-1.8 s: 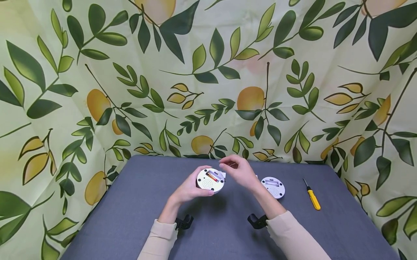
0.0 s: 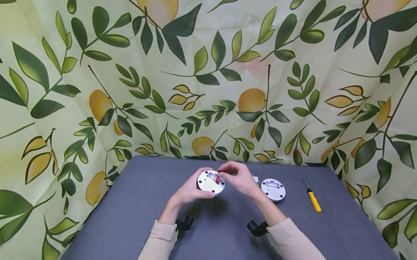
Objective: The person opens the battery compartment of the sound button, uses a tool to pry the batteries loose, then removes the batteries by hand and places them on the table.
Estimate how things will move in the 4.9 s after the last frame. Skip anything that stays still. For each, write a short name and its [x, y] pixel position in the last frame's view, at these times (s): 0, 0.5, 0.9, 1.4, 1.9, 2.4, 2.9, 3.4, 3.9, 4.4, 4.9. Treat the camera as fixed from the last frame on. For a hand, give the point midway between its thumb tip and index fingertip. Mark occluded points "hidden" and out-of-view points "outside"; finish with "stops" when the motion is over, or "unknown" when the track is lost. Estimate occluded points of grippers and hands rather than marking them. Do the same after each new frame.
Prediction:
right hand: [220, 173] [225, 177] [230, 176] [229, 177] [228, 182] [229, 185] [228, 185] [230, 180] [227, 177] [221, 182] [218, 185]

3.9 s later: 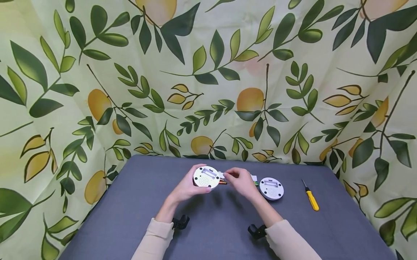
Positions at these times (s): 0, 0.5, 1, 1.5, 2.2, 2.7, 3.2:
round white sound button: [206, 178] [207, 177] [207, 179] [204, 178] [199, 176] [198, 180] [198, 181]
left hand: [210, 178] [209, 178] [206, 181] [201, 181] [197, 179] [195, 182] [195, 182]
right hand: [226, 176] [220, 181] [217, 184] [214, 181] [208, 179] [206, 183] [213, 183]

